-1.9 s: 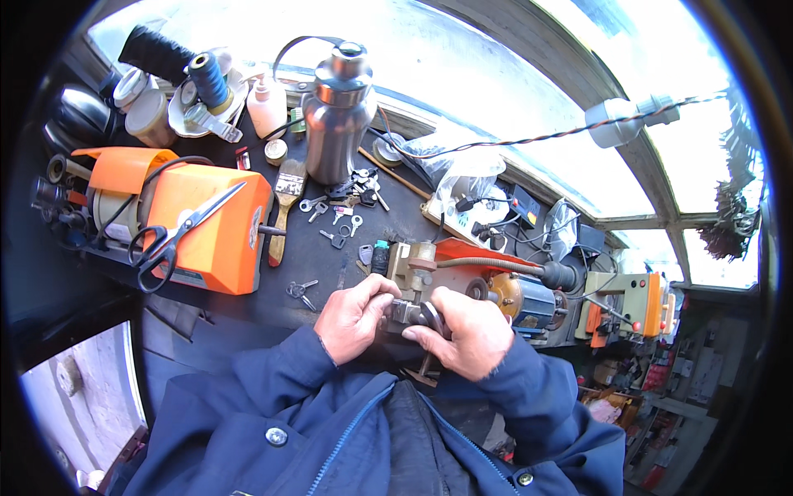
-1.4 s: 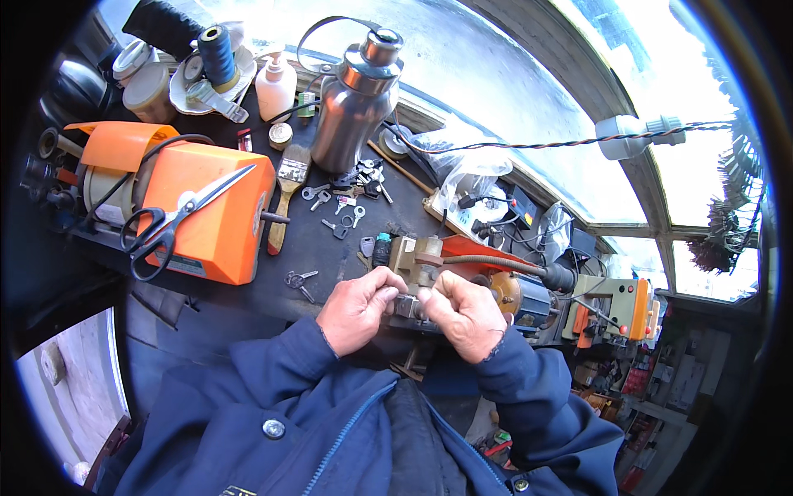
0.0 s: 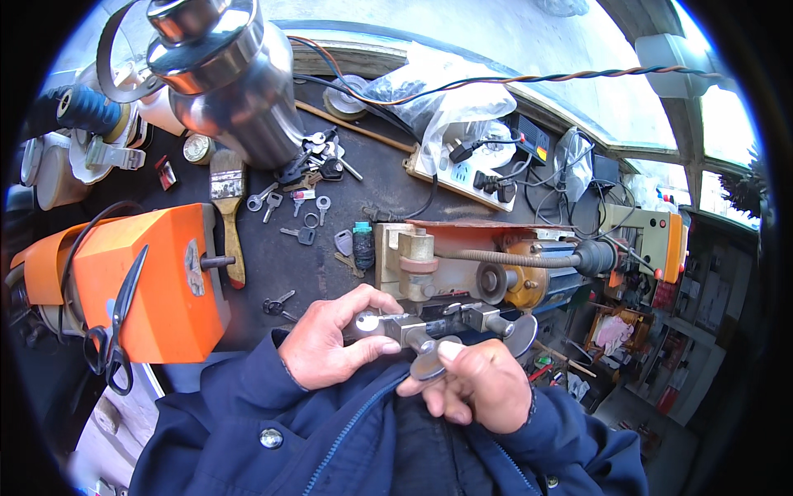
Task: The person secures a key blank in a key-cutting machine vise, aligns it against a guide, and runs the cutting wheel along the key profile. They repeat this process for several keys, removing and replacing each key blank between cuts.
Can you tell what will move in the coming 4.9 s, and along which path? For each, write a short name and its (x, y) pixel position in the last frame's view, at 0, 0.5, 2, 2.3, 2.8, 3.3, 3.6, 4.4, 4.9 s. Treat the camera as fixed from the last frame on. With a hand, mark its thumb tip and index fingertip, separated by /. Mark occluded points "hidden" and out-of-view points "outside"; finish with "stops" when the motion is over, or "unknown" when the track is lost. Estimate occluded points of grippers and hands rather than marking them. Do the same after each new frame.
metal vise thumbscrew: (519, 336) hidden (513, 337) (492, 334) (496, 333) stops
left hand: (392, 347)/(394, 316) (395, 344)/(395, 312) (433, 373)/(416, 317) (424, 370)/(401, 313) (434, 351)/(408, 298) (440, 342)/(406, 290) (440, 341)/(408, 289) (440, 340)/(411, 289) (442, 348)/(415, 293)
right hand: (443, 351)/(410, 388) (436, 395)/(485, 362) (507, 328)/(499, 333) (491, 306)/(483, 305) (488, 294)/(485, 307) (486, 293)/(479, 302) (485, 292)/(478, 302) (482, 293)/(475, 295) (482, 292)/(474, 292)

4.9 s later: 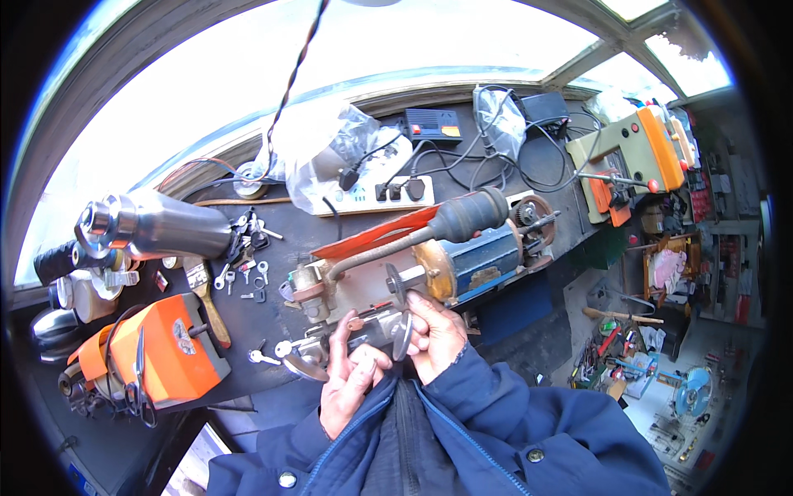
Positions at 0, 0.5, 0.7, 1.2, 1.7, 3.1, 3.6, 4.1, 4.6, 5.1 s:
metal vise thumbscrew: (305, 368) (305, 368) (304, 369) (293, 363) (293, 361) (287, 365) (303, 366) stops
metal vise thumbscrew: (403, 335) (400, 334) (400, 334) (400, 334) (400, 334) (400, 334) (400, 334) (420, 334) (414, 331) (409, 332)
left hand: (370, 359)/(351, 316) (308, 386)/(313, 380) (298, 365)/(283, 339) (307, 354)/(313, 337) (307, 352)/(316, 338) (306, 349)/(316, 337) (296, 354)/(308, 334) (332, 402)/(342, 391) (367, 353)/(354, 314) (365, 312)/(380, 300)
right hand: (415, 296)/(409, 298) (383, 379)/(378, 394) (347, 367)/(333, 419) (325, 348)/(346, 408) (305, 370)/(335, 409) (317, 400)/(338, 360) (311, 379)/(349, 377) (416, 345)/(443, 341) (381, 346)/(421, 332) (403, 345)/(411, 326)

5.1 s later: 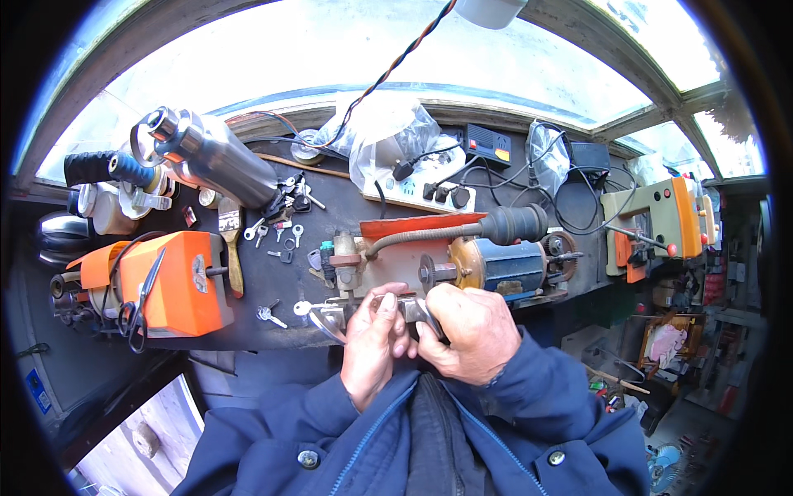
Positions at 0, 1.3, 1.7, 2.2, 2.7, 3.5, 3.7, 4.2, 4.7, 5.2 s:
silver key blank: (399, 298) (401, 305) (398, 307) (399, 306) (399, 307) (399, 306) (392, 307) (402, 312) (410, 304) (413, 306)
metal vise thumbscrew: (430, 320) (424, 308) (423, 312) (421, 311) (426, 320) (425, 319) (424, 327) (448, 343) (454, 330) (455, 328)
metal twin-vise carriage: (369, 310) (364, 309) (363, 306) (362, 307) (364, 310) (363, 310) (364, 311) (384, 318) (393, 312) (391, 311)
left hand: (391, 294)/(406, 287) (398, 308)/(410, 298) (399, 314)/(409, 298) (399, 318)/(408, 299) (399, 318)/(409, 297) (401, 316)/(410, 297) (400, 314)/(398, 290) (402, 310)/(419, 299) (410, 302)/(425, 295) (414, 304)/(430, 297)
right hand: (422, 330)/(436, 314) (432, 357)/(429, 328) (433, 357)/(425, 303) (433, 348)/(435, 302) (443, 301)/(419, 351) (436, 309)/(421, 357) (423, 309)/(415, 356) (444, 344)/(430, 367) (455, 322)/(444, 355) (459, 318)/(457, 362)

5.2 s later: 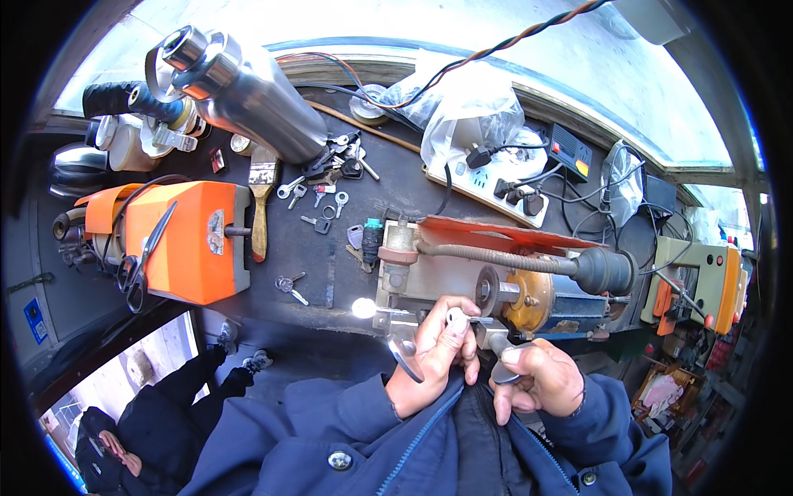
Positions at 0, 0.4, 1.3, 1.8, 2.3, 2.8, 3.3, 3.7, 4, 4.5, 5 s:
left hand: (462, 319)/(479, 312) (460, 318)/(478, 312) (452, 314)/(470, 308) (456, 315)/(474, 310) (455, 315)/(472, 307) (458, 316)/(475, 309) (462, 327)/(467, 298) (467, 322)/(472, 307) stops
right hand: (512, 353)/(493, 397) (502, 353)/(487, 383) (494, 377)/(518, 386) (500, 379)/(521, 381) (500, 380)/(521, 377) (499, 355)/(484, 400) (504, 349)/(476, 401) (485, 358)/(483, 409) (486, 363)/(485, 402) (486, 372)/(506, 393) (497, 378)/(521, 386)

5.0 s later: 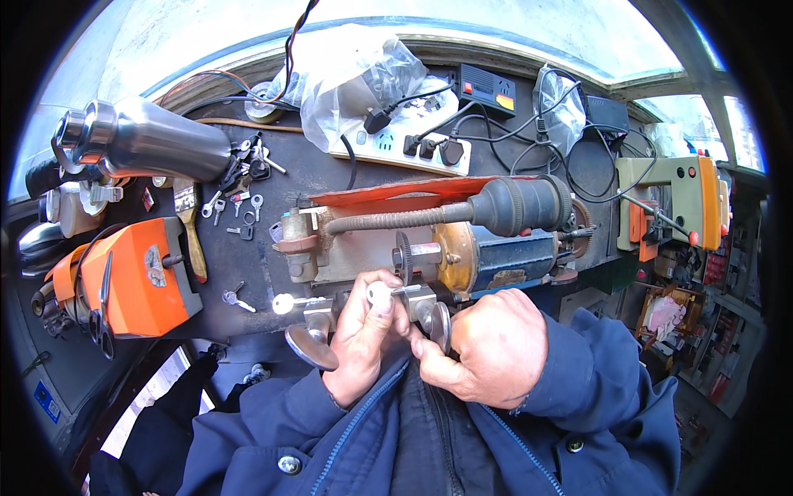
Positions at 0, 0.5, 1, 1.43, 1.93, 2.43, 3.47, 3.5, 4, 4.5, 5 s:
metal vise thumbscrew: (440, 327) (447, 326) (442, 328) (437, 328) (437, 329) (437, 326) (436, 333) (436, 335) (438, 361) (440, 352) (438, 365)
left hand: (386, 294)/(401, 281) (386, 294)/(404, 282) (382, 291)/(399, 278) (379, 292)/(398, 279) (379, 291)/(397, 281) (381, 291)/(399, 280) (390, 308)/(383, 265) (394, 311)/(382, 266) (403, 337)/(413, 293) (425, 338)/(418, 292) (424, 331)/(419, 287)
right hand: (432, 351)/(468, 354) (428, 350)/(475, 357) (430, 348)/(472, 356) (431, 350)/(470, 353) (432, 351)/(467, 350) (430, 351)/(478, 356) (426, 320)/(408, 372) (427, 317)/(407, 369) (425, 362)/(420, 408) (422, 369)/(452, 380) (442, 342)/(427, 389)

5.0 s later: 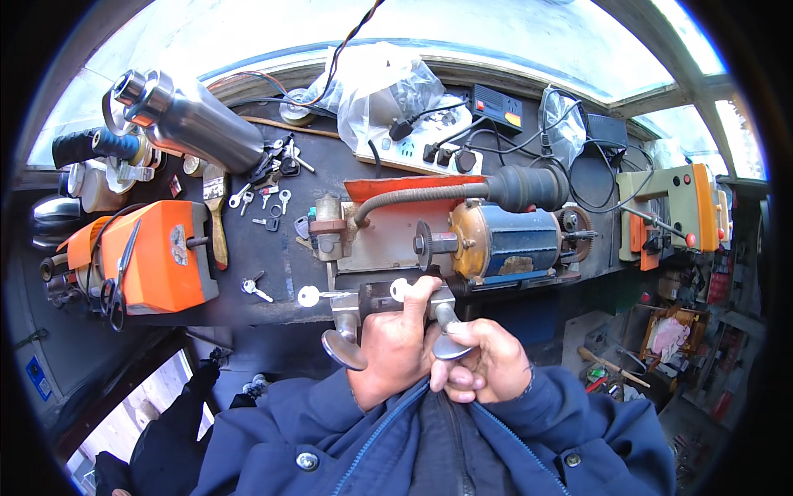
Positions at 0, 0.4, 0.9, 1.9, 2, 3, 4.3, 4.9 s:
metal vise thumbscrew: (454, 345) (452, 342) (450, 312) stops
left hand: (438, 321)/(436, 274) (440, 324)/(436, 275) (395, 340)/(398, 328) (353, 327)/(365, 316) (351, 320)/(368, 300) (353, 322)/(363, 348) (377, 355)/(369, 360) (372, 354)/(366, 359)
right hand: (458, 322)/(442, 368) (457, 326)/(444, 368) (459, 292)/(439, 351) (467, 274)/(417, 324) (468, 274)/(417, 323) (486, 277)/(408, 320) (490, 279)/(411, 314) (492, 276)/(414, 316)

